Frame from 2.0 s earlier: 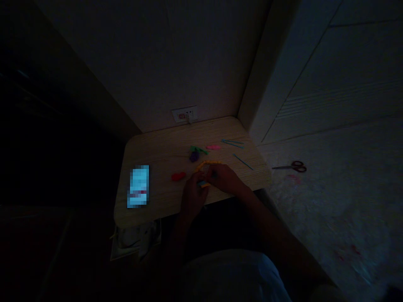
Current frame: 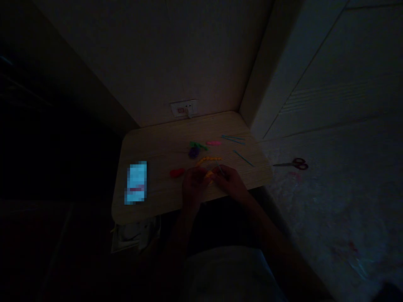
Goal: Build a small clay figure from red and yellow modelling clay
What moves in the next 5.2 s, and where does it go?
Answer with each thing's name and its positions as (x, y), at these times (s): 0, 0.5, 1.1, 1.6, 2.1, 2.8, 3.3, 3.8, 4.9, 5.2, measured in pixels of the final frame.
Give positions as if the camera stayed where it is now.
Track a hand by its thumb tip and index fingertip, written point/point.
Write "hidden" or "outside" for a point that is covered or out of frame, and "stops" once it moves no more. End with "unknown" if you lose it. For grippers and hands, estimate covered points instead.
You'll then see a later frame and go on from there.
light blue clay knife: (221, 170) (219, 165) (217, 170) (218, 171) (218, 171) (214, 175) (219, 172) (219, 170) (210, 176) (210, 175)
left hand: (210, 176)/(200, 171) (205, 174)/(202, 167) (214, 180)/(202, 174) (210, 179)/(210, 174) (207, 180)/(208, 176) (207, 179)/(206, 175) (209, 179)/(206, 172) (205, 180)/(207, 175) (208, 180)/(205, 177) (207, 180)/(204, 177)
right hand: (210, 175)/(212, 176) (212, 171)/(210, 174) (207, 179)/(208, 172) (214, 177)/(210, 172) (216, 178)/(217, 171) (213, 179)/(209, 175) (213, 173)/(211, 173) (217, 176)/(217, 172) (216, 181)/(218, 194) (215, 178)/(221, 192)

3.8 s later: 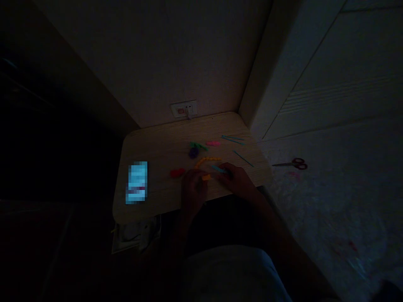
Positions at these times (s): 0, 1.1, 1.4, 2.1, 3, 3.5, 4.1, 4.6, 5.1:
light blue clay knife: (219, 169) (210, 176) (210, 175) (215, 166) (209, 177) (209, 177) (210, 172) (210, 175) (213, 170)
right hand: (217, 176)/(217, 172) (216, 180)/(218, 194) (215, 178)/(221, 191) (223, 165)/(222, 183) (216, 174)/(217, 181) (216, 172)/(217, 180) (217, 170)/(219, 176) (217, 171)/(218, 177) (220, 166)/(219, 177)

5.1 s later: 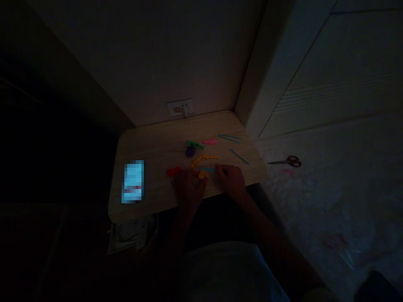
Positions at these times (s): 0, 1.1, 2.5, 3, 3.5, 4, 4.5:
left hand: (203, 178)/(197, 176) (205, 179)/(203, 171) (204, 181)/(208, 177) stops
right hand: (216, 165)/(215, 175) (222, 171)/(221, 171) (214, 176)/(210, 175) (212, 179)/(209, 183) (215, 181)/(213, 185) stops

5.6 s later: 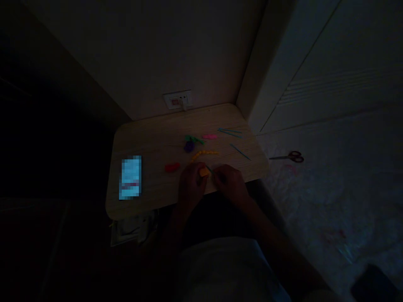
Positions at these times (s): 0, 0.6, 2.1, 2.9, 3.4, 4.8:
right hand: (216, 176)/(213, 176) (215, 175)/(212, 174) (209, 177)/(209, 181) stops

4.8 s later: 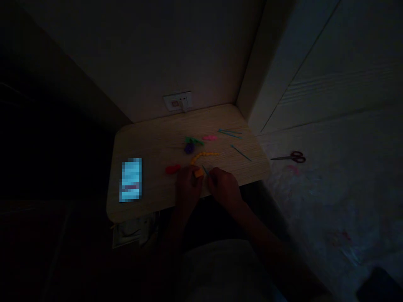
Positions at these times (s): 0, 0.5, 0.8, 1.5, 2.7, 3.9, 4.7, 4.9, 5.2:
right hand: (209, 177)/(210, 178) (207, 178)/(205, 180) (206, 180)/(204, 181) (206, 180)/(205, 182) (205, 180)/(205, 182) (205, 180)/(202, 182) (205, 178)/(203, 179) (205, 178)/(202, 177) (209, 174)/(206, 171)

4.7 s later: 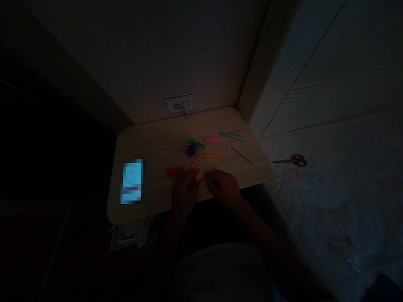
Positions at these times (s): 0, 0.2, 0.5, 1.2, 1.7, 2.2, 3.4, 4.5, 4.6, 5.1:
light blue clay knife: (202, 173) (202, 172) (205, 170) (202, 181) (199, 182) (197, 182) (196, 177) (199, 173) (199, 173) (199, 177)
right hand: (207, 180)/(204, 181) (206, 180)/(204, 179) (210, 176)/(208, 174) (207, 177)/(210, 182) (199, 179)/(203, 177) (199, 176)/(201, 176) (199, 172)/(200, 173) (203, 167)/(204, 170) (201, 168)/(203, 171) (202, 171)/(203, 174)

